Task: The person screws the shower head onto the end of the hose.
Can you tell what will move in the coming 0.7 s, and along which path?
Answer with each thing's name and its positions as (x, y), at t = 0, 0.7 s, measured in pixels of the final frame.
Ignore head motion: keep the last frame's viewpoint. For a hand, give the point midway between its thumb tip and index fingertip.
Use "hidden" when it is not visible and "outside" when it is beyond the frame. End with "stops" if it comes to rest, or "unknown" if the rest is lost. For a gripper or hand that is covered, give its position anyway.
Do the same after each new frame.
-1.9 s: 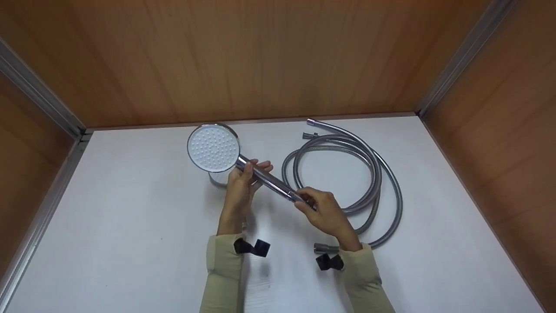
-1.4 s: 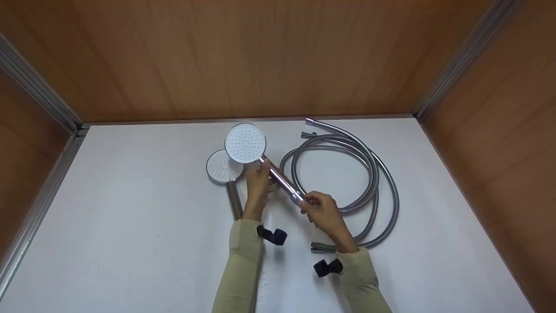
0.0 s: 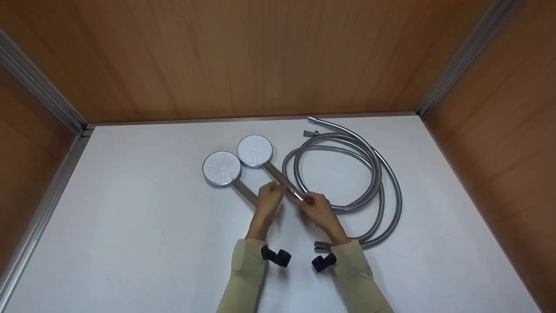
left hand: (278, 184) (254, 187)
right hand: (293, 200) (301, 232)

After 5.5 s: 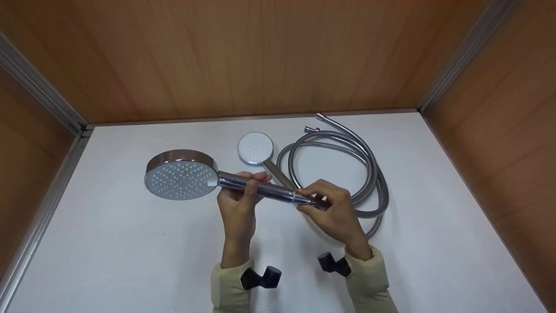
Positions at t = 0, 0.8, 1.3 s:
left hand: (251, 178) (244, 177) (237, 174)

